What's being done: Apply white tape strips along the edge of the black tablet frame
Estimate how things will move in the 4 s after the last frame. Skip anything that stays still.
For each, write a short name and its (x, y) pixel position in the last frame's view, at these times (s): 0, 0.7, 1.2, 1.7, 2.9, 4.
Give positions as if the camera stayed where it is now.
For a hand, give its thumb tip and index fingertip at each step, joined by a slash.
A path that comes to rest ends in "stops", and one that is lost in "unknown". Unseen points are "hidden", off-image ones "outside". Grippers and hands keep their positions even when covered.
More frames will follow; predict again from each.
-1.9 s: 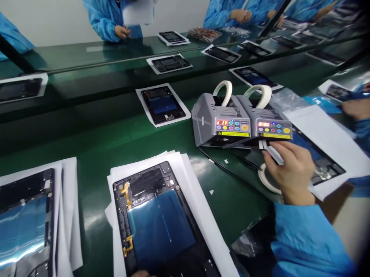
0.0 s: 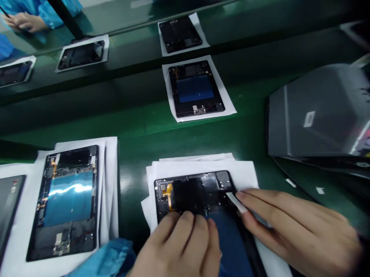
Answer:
long white tape strip: (236, 202) (163, 190) hidden hidden (166, 188) (166, 188)
short white tape strip: hidden hidden hidden hidden (230, 190) (226, 196)
left hand: (212, 238)/(210, 218) (177, 224)/(170, 198) (169, 210)/(166, 188) (172, 209)/(173, 187) (220, 212)/(225, 200) (150, 169)/(140, 152)
right hand: (241, 205)/(234, 200) (171, 190)/(169, 186) (168, 207)/(170, 193) (338, 175)/(362, 160) (241, 196)/(234, 193) (244, 221)/(226, 199)

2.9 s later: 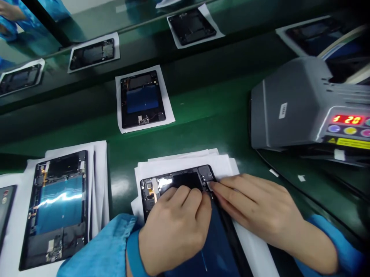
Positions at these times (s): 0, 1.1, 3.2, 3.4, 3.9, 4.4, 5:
left hand: (202, 207)/(207, 196) (128, 172)/(122, 155) unknown
right hand: (221, 190)/(214, 188) (223, 214)/(207, 194) (222, 194)/(216, 191) (218, 190)/(214, 188) (219, 190)/(214, 187) (226, 188)/(219, 186) (226, 188)/(217, 186)

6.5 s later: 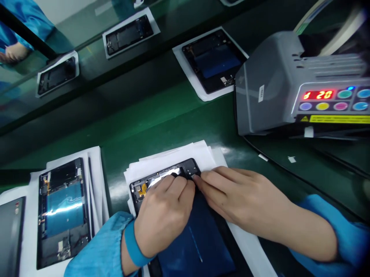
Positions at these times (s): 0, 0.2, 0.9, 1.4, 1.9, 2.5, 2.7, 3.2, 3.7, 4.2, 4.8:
black tablet frame with blue film on white sheet: (215, 61) (215, 61) (215, 61) (215, 61) (215, 61) (215, 61) (215, 61) (215, 61) (215, 61) (155, 89) (191, 215)
short white tape strip: (195, 177) (194, 177) (195, 186) (195, 186) (195, 186) (195, 186) (195, 186) (195, 186) (195, 186) (195, 186) hidden
long white tape strip: hidden hidden outside outside (260, 170) (132, 197) (132, 197) (135, 194) (140, 194) (140, 194) hidden
left hand: (190, 190)/(192, 190) (192, 192)/(193, 191) (178, 195)/(194, 176) (188, 196)/(195, 177) (148, 231)/(141, 205) (150, 227)/(144, 200) (149, 227)/(144, 199) (153, 221)/(146, 197) (111, 180)/(108, 166) (155, 114)/(159, 116) unknown
right hand: (208, 191)/(201, 187) (206, 198)/(198, 189) (368, 186)/outside outside unknown

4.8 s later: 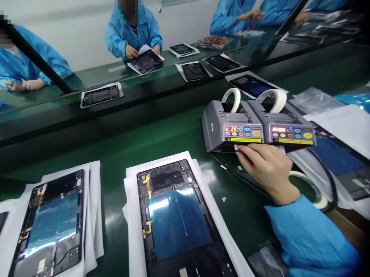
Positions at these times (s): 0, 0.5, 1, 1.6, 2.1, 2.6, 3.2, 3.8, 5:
short white tape strip: (236, 148) (203, 170) (192, 177) (193, 194) (192, 192) (188, 174) (188, 173) hidden (180, 176)
long white tape strip: hidden (278, 152) (278, 152) (278, 152) (278, 152) (278, 152) (278, 152) (278, 152) (175, 195)
right hand: (241, 153)/(239, 149) (209, 177)/(205, 177) (198, 177)/(191, 173) (195, 188)/(189, 178) (194, 188)/(189, 182) (192, 173)/(189, 171) (192, 173)/(190, 173) (194, 181)/(190, 180) (182, 198)/(173, 194)

